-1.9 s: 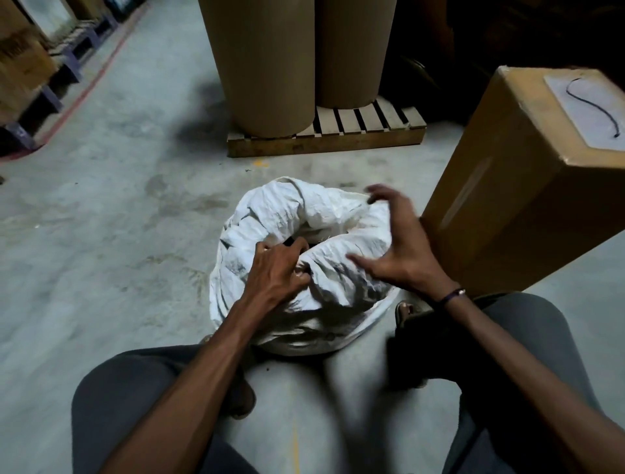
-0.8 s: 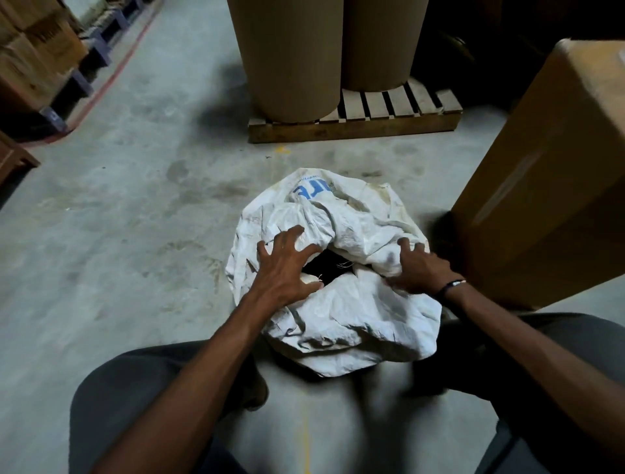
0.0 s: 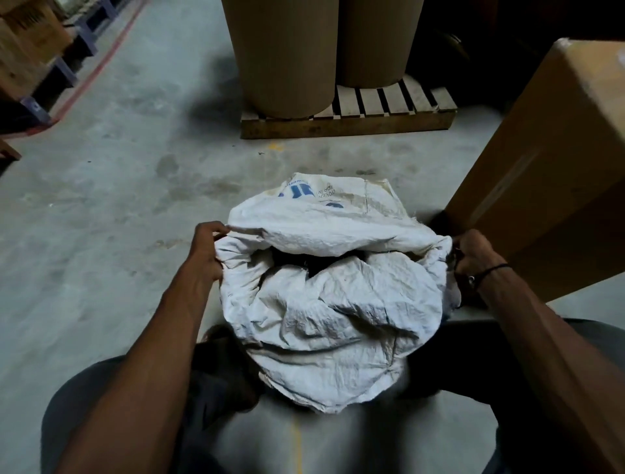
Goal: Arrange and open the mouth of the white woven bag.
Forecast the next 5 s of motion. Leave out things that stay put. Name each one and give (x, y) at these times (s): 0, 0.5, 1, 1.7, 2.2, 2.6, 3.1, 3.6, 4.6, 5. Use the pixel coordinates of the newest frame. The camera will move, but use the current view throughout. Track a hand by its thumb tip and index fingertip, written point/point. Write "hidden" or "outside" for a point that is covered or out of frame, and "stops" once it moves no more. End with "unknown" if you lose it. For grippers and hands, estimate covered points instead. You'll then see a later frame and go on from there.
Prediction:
white woven bag: (332, 288) (312, 275) (312, 267) (325, 277) (319, 256) (330, 248) (325, 251) (314, 246) (319, 250) (313, 252)
left hand: (231, 234)/(244, 236) (266, 230)/(271, 198) (235, 213)/(247, 209) (255, 293)/(219, 266) (252, 223)/(240, 220) (224, 230)/(236, 229) (269, 220)/(273, 209) (289, 237)/(274, 168) (290, 252)/(297, 202) (266, 280)/(283, 279)
right hand: (454, 251)/(448, 245) (335, 254)/(347, 210) (355, 196)/(343, 196) (366, 194)/(370, 186) (378, 256)/(404, 233) (406, 209)/(410, 209) (394, 188)/(399, 188) (354, 198)/(357, 182) (356, 220)/(364, 173) (361, 200)/(361, 190)

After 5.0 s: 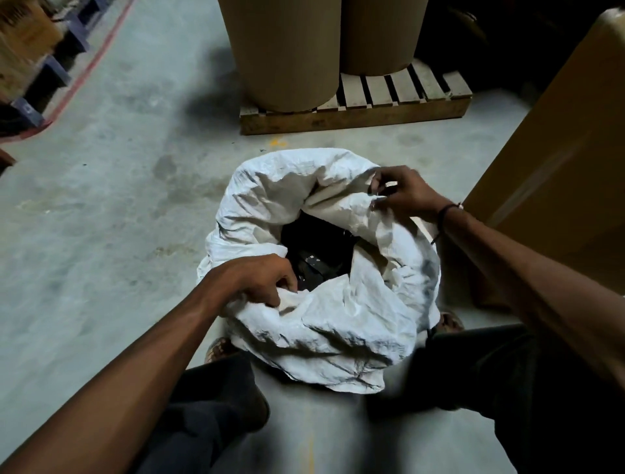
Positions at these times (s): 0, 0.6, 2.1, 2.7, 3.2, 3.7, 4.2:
white woven bag: (322, 269) (341, 268) (326, 263) (330, 270) (329, 271) (331, 282) (331, 279)
left hand: (270, 303)/(289, 300) (304, 292)/(314, 277) (268, 216)/(251, 181) (246, 213)/(273, 187) (254, 223)/(265, 217) (260, 235)/(270, 213) (266, 242)/(279, 211)
right hand: (375, 208)/(375, 197) (392, 179)/(382, 179) (436, 158)/(434, 155) (389, 208)/(417, 149) (347, 290)/(343, 250) (370, 273)/(362, 262) (365, 261)/(367, 240)

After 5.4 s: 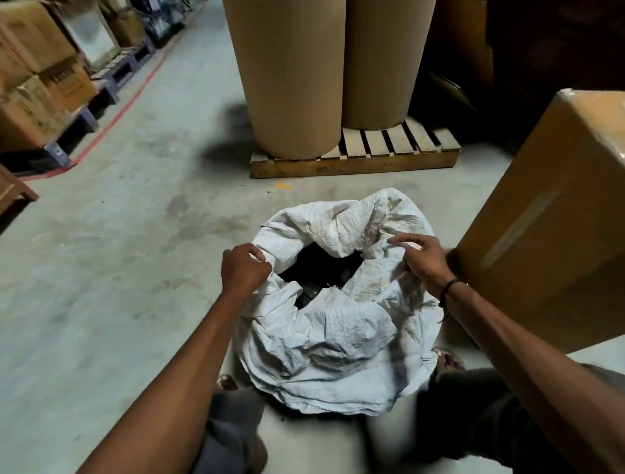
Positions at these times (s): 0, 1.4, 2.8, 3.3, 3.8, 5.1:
white woven bag: (338, 303) (336, 304) (335, 310) (336, 316) (337, 309) (340, 308)
left hand: (261, 268)/(266, 263) (297, 334)/(282, 284) (296, 310)/(267, 285) (264, 328)/(254, 285) (311, 256)/(321, 247) (303, 242)/(306, 232)
right hand: (413, 262)/(387, 246) (361, 294)/(357, 292) (369, 311)/(358, 274) (384, 323)/(374, 299) (366, 249)/(358, 211) (376, 234)/(373, 229)

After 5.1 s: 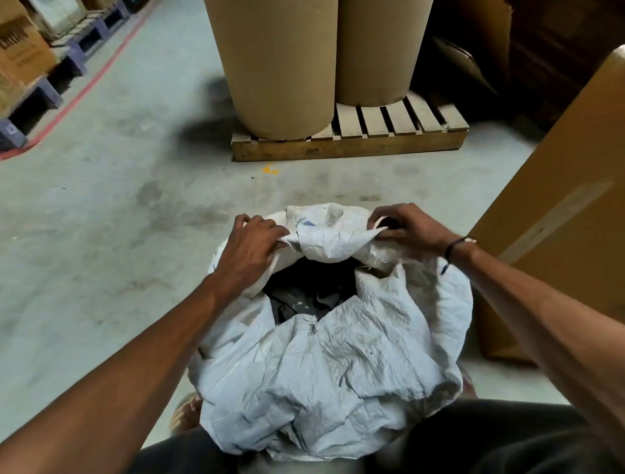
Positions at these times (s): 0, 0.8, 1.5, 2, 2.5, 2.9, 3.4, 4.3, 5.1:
white woven bag: (328, 330) (324, 334) (321, 333) (321, 327) (326, 329) (323, 331) (321, 350) (320, 338) (324, 366)
left hand: (282, 246)/(286, 233) (259, 255)/(276, 261) (277, 281)/(259, 231) (283, 251)/(270, 238) (274, 216)/(264, 220) (267, 252)/(258, 247) (225, 293)/(206, 282) (188, 324)/(183, 333) (183, 446)/(230, 446)
right hand: (374, 237)/(372, 230) (373, 252)/(359, 241) (381, 244)/(365, 224) (368, 239)/(365, 230) (379, 222)/(376, 226) (378, 236)/(388, 233) (363, 294)/(384, 270) (503, 292)/(497, 291) (477, 354)/(505, 371)

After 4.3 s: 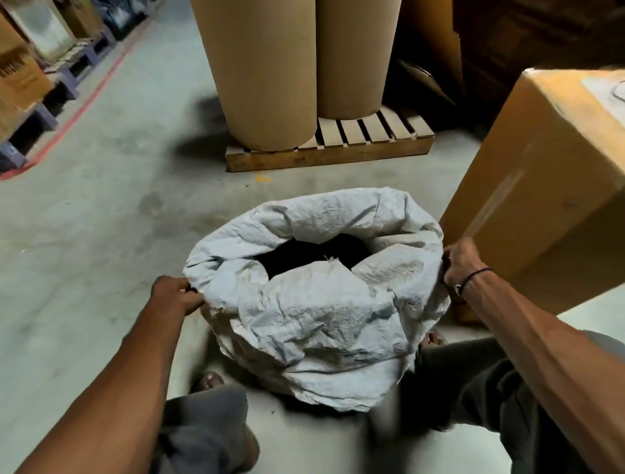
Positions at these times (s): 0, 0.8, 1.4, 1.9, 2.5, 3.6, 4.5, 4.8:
white woven bag: (320, 293) (325, 307) (329, 297) (328, 305) (326, 311) (321, 319) (324, 311) (326, 331)
left hand: (215, 290)/(212, 297) (225, 369)/(254, 382) (274, 327)/(283, 342) (245, 339)/(275, 319) (222, 317)/(249, 316) (227, 316)/(195, 327) (309, 340)/(305, 333) (246, 379)/(251, 366)
right hand: (454, 250)/(448, 247) (431, 283)/(457, 304) (380, 301)/(374, 313) (368, 317)/(364, 313) (408, 291)/(444, 291) (395, 316)/(420, 272) (393, 228)/(413, 208) (445, 227)/(476, 218)

